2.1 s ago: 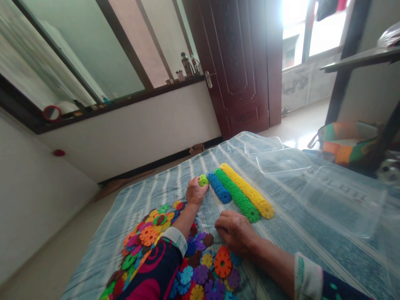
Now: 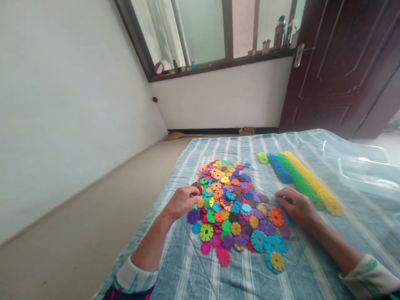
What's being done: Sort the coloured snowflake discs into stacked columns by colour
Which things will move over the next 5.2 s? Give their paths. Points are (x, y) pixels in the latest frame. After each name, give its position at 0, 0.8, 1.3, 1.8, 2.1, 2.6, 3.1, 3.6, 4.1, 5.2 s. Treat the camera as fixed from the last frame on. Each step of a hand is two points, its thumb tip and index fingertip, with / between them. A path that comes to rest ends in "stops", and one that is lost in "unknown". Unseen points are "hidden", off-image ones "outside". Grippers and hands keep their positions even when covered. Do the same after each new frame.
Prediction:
lime green snowflake disc: (207, 232) (210, 227) (234, 191) (250, 168) (259, 156) (262, 155) (262, 155) (261, 154) (261, 154) (263, 160)
left hand: (199, 198)/(200, 200) (206, 230)/(207, 229) (220, 195)/(218, 199) (246, 168)/(253, 165) (258, 158)/(260, 157) (259, 156)/(261, 154) (259, 156)/(260, 154) (262, 159)/(257, 153) (261, 159)/(258, 152) (212, 184)/(218, 186)
right hand: (277, 198)/(275, 200) (279, 195)/(276, 197) (277, 194)/(274, 196) (275, 193)/(272, 195) (274, 191)/(271, 194) (273, 191)/(270, 193) (273, 191)/(270, 193) (273, 191)/(269, 193) (273, 191)/(270, 193) (276, 194)/(273, 197)

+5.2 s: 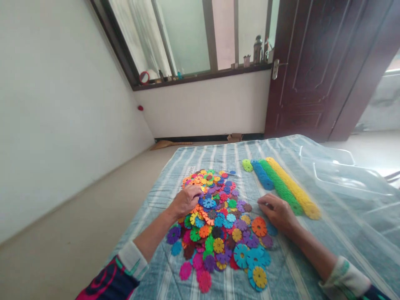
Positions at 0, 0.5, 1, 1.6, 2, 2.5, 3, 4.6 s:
lime green snowflake disc: (171, 209) (171, 209) (171, 209) (171, 209) (171, 209) (171, 209) (171, 212) (243, 163)
left hand: (197, 198)/(203, 199) (206, 217)/(209, 220) unknown

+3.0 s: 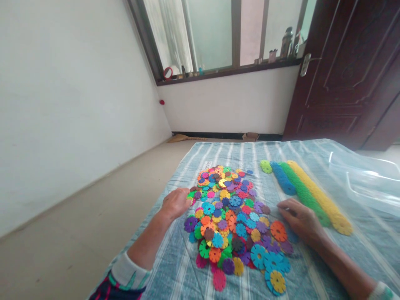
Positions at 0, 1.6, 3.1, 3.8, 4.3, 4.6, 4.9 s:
lime green snowflake disc: (189, 200) (263, 162) (266, 166) stops
left hand: (190, 201)/(191, 200) (262, 165)/(264, 163) (255, 171)/(254, 169) (227, 204)/(230, 197) (230, 197)/(224, 189) (234, 193)/(228, 188) (234, 181)/(226, 178)

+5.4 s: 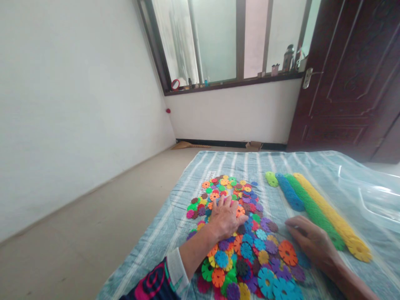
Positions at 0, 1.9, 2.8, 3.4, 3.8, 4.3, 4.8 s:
green snowflake disc: hidden hidden (334, 220) (342, 236) (337, 236) (338, 235) (336, 231)
right hand: (287, 227)/(285, 229) (286, 220)/(282, 224) (326, 223)/(319, 222) (345, 231)/(344, 241) (341, 232)/(334, 231) (340, 238)/(335, 229) (336, 235)/(334, 229)

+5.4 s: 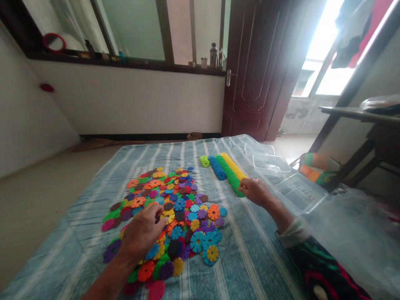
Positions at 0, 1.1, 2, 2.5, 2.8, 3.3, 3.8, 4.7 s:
yellow snowflake disc: (168, 216) (197, 226) (253, 191) (252, 191) (254, 192) (252, 196) stops
left hand: (165, 217)/(162, 219) (194, 225)/(191, 234) (193, 224)/(193, 230) (188, 221)/(188, 226) (165, 214)/(167, 219) (148, 223)/(153, 221) (168, 224)/(172, 219) (158, 212)/(163, 210)
right hand: (241, 189)/(241, 190) (203, 227)/(202, 224) (256, 188)/(253, 190) (254, 194)/(253, 188) (254, 194)/(256, 191) (228, 210)/(227, 209) (216, 217)/(219, 222) (217, 215)/(219, 219)

